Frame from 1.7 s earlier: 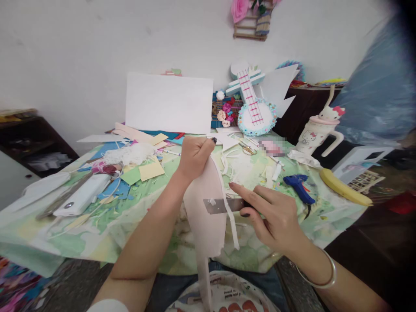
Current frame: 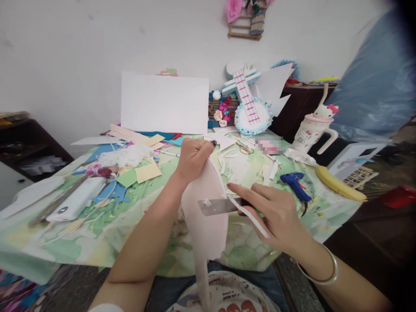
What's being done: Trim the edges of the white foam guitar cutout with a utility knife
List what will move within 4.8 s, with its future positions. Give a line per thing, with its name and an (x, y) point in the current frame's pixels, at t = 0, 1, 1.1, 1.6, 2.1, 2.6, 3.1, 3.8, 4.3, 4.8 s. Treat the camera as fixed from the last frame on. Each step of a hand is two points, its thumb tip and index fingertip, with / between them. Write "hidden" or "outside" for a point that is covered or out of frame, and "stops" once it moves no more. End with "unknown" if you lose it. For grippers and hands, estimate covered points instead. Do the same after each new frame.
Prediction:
green and black utility knife: (235, 204) (227, 206) (229, 206) (242, 205) (228, 204) (237, 196) (249, 192) (242, 185) (251, 171) (230, 232)
left hand: (213, 144)/(200, 160) (215, 144)/(201, 161) (215, 144)/(201, 161) (214, 145)/(200, 161) (214, 144)/(201, 161) (210, 143)/(196, 163) (209, 143)/(198, 162) (217, 144)/(205, 158) (210, 145)/(198, 158) (200, 143)/(189, 158)
right hand: (241, 207)/(230, 187) (234, 210)/(223, 190) (235, 209)/(225, 190) (247, 208)/(235, 190) (234, 210)/(225, 189) (243, 200)/(230, 184) (242, 199)/(243, 194) (236, 192)/(239, 189) (248, 178)/(250, 174) (228, 237)/(226, 221)

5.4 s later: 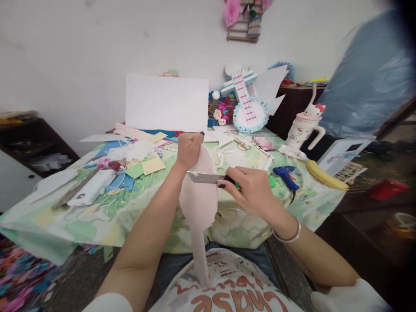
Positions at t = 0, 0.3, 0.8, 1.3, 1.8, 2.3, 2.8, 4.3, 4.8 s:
white foam guitar cutout: (198, 200) (196, 200) (196, 200) (195, 201) (194, 202) (195, 201) (195, 202) (200, 183) (204, 199)
green and black utility knife: (225, 180) (219, 178) (224, 176) (218, 176) (224, 174) (219, 171) (225, 168) (219, 164) (226, 202)
left hand: (201, 135)/(193, 147) (200, 135)/(193, 147) (198, 136)/(191, 146) (199, 135)/(191, 147) (197, 137)/(188, 147) (200, 136)/(191, 148) (200, 136)/(191, 147) (184, 125)/(180, 138) (195, 140)/(189, 153)
right hand: (218, 183)/(229, 184) (211, 182)/(225, 182) (216, 178)/(229, 178) (209, 179)/(224, 180) (215, 176)/(230, 179) (211, 173)/(228, 176) (217, 168)/(231, 174) (213, 166)/(227, 168) (217, 212)/(238, 199)

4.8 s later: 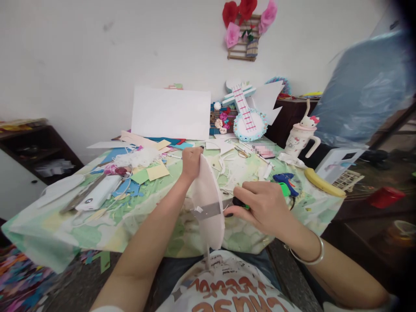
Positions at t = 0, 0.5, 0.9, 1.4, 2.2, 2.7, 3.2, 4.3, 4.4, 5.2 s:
white foam guitar cutout: (208, 203) (210, 204) (211, 205) (212, 208) (213, 209) (213, 212) (212, 214) stops
green and black utility knife: (230, 205) (239, 200) (241, 202) (240, 200) (239, 200) (234, 202) stops
right hand: (223, 213)/(241, 202) (234, 206)/(247, 202) (235, 208)/(250, 204) (234, 207)/(248, 204) (234, 206)/(247, 203) (235, 204)/(235, 199) (235, 207)/(223, 191) (235, 206)/(226, 192) stops

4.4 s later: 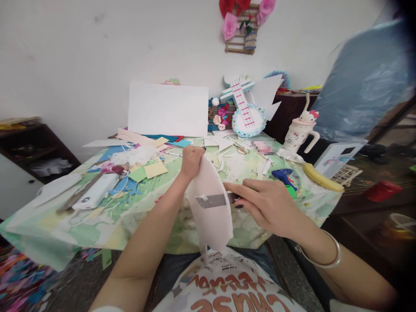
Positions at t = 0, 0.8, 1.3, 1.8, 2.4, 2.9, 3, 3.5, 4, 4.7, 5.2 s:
green and black utility knife: (233, 198) (233, 199) (232, 196) (232, 196) (233, 196) (231, 194) (232, 193) (232, 192) (249, 169) (254, 161) (237, 200)
left hand: (203, 149)/(193, 158) (202, 150)/(192, 159) (205, 150)/(195, 160) (207, 150)/(196, 160) (207, 150)/(196, 160) (207, 151)/(197, 161) (207, 151)/(197, 161) (208, 151)/(198, 161) (203, 151)/(194, 159) (203, 151)/(194, 159) (214, 146)/(215, 161)
right hand: (236, 201)/(225, 187) (236, 202)/(225, 188) (233, 200)/(224, 187) (234, 199)/(224, 188) (236, 197)/(225, 188) (235, 196)/(225, 188) (236, 195)/(225, 187) (235, 193)/(224, 185) (251, 168)/(235, 175) (237, 169)/(238, 170) (239, 199)/(240, 202)

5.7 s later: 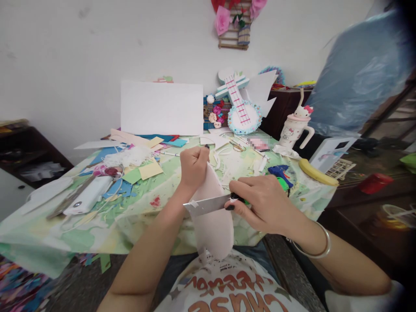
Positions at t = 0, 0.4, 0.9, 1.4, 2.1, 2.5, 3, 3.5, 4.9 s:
green and black utility knife: (229, 199) (229, 205) (233, 198) (229, 206) (229, 204) (234, 200) (231, 201) (236, 197) (237, 192)
left hand: (206, 149)/(206, 168) (201, 148)/(202, 166) (203, 150)/(201, 167) (203, 151)/(200, 168) (205, 152)/(200, 169) (202, 152)/(198, 169) (208, 152)/(202, 170) (208, 152)/(203, 173) (217, 154)/(209, 174)
right hand: (227, 201)/(238, 202) (231, 205)/(241, 208) (235, 199)/(244, 203) (231, 205)/(241, 209) (232, 205)/(244, 208) (235, 201)/(245, 205) (233, 200)/(244, 204) (237, 197)/(248, 202) (238, 193)/(251, 199)

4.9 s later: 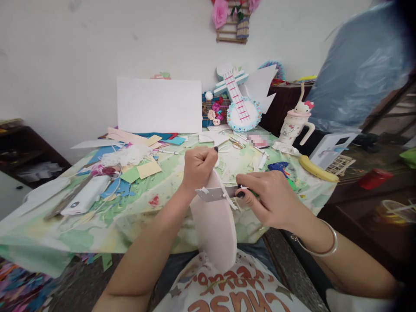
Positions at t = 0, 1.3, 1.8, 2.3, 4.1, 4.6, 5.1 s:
white foam guitar cutout: (214, 223) (221, 223) (221, 227) (222, 232) (230, 234) (231, 235) (234, 237)
green and black utility knife: (236, 191) (239, 190) (242, 190) (248, 190) (249, 189) (250, 189) (247, 184)
left hand: (216, 152)/(208, 173) (205, 147)/(197, 164) (208, 148)/(197, 165) (211, 149)/(202, 170) (206, 154)/(199, 167) (205, 152)/(195, 169) (207, 153)/(198, 169)
right hand: (238, 191)/(251, 198) (241, 191)/(255, 199) (244, 190)/(261, 199) (248, 189)/(265, 199) (250, 187)/(267, 198) (251, 188)/(267, 199) (247, 182)/(265, 195)

